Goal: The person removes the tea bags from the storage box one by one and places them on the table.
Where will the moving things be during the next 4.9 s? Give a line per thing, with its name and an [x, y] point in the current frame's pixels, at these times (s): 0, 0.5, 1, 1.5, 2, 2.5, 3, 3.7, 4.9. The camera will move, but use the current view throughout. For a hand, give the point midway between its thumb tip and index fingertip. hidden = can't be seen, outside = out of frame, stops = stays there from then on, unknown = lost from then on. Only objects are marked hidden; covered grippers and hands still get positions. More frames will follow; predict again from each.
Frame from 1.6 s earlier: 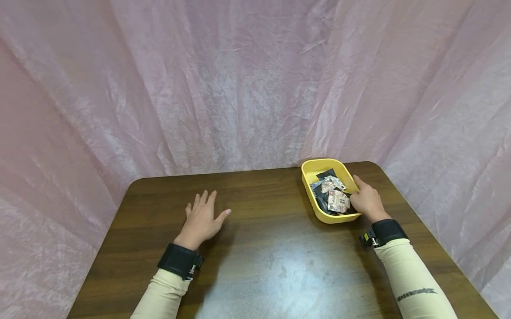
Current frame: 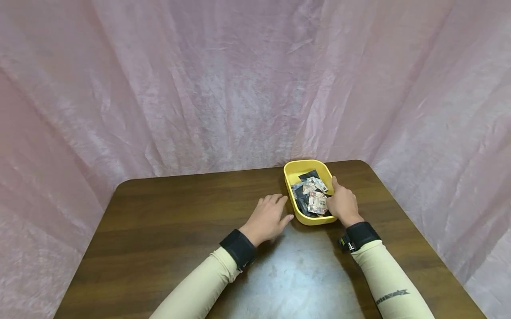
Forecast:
black tea bag with pink label: [318, 203] [318, 203] [321, 206] [321, 206] [321, 202] [320, 198] [311, 189] [295, 175] [187, 198]
left hand: [287, 205] [311, 204] [316, 204] [315, 204] [315, 202] [314, 198] [310, 191] [286, 178] [183, 198]

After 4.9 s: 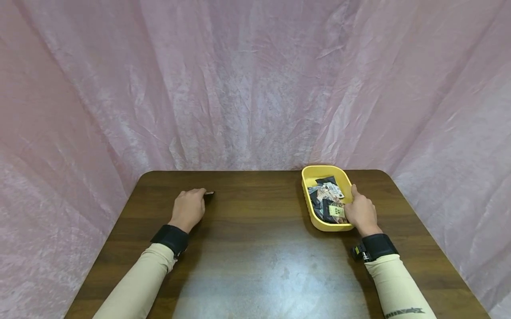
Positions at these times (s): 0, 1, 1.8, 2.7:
black tea bag with pink label: [208, 193] [182, 200] stops
left hand: [202, 193] [178, 207] [179, 204] [264, 181]

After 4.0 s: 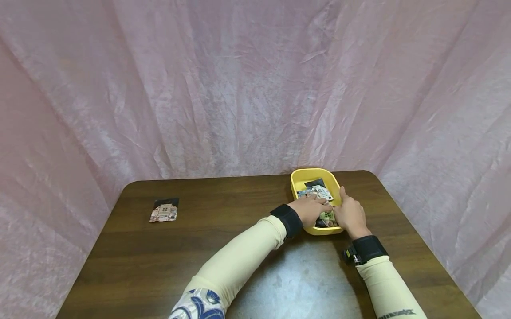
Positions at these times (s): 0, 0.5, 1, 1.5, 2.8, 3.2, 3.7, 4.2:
black tea bag with lime label: [326, 217] [327, 217] [328, 215] [328, 212] [305, 200] [263, 209] [220, 214] [208, 214]
left hand: [321, 212] [321, 217] [320, 216] [323, 214] [294, 197] [254, 207] [213, 217] [202, 218]

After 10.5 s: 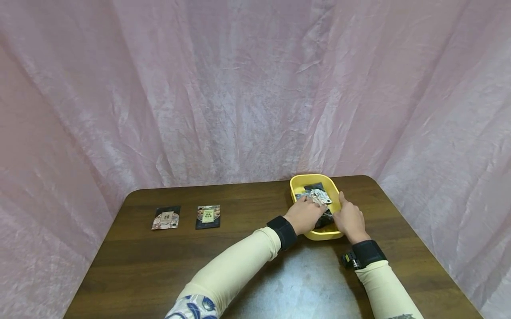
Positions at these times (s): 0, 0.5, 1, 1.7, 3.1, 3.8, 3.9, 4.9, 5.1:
black tea bag with teal label: [327, 213] [326, 210] [311, 195] [275, 203] [247, 217] [244, 214] stops
left hand: [320, 212] [319, 213] [305, 199] [266, 206] [246, 226] [246, 218] [246, 218] [277, 207] [287, 205]

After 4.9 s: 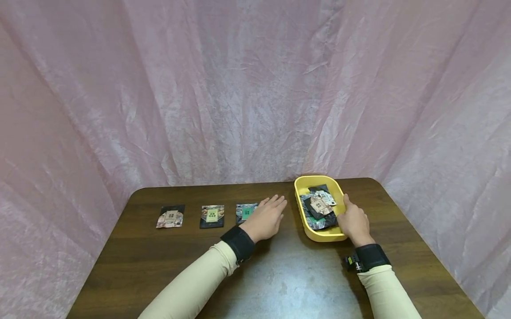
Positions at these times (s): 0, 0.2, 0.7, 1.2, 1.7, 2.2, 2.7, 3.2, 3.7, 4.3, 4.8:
black tea bag with beige label: [319, 206] [319, 206] [319, 206] [327, 210] [328, 211] [328, 209] [328, 207] [327, 201] [321, 195] [291, 190] [281, 198]
left hand: [282, 208] [292, 206] [316, 213] [321, 216] [321, 215] [317, 215] [319, 211] [316, 203] [311, 198] [284, 195] [276, 200]

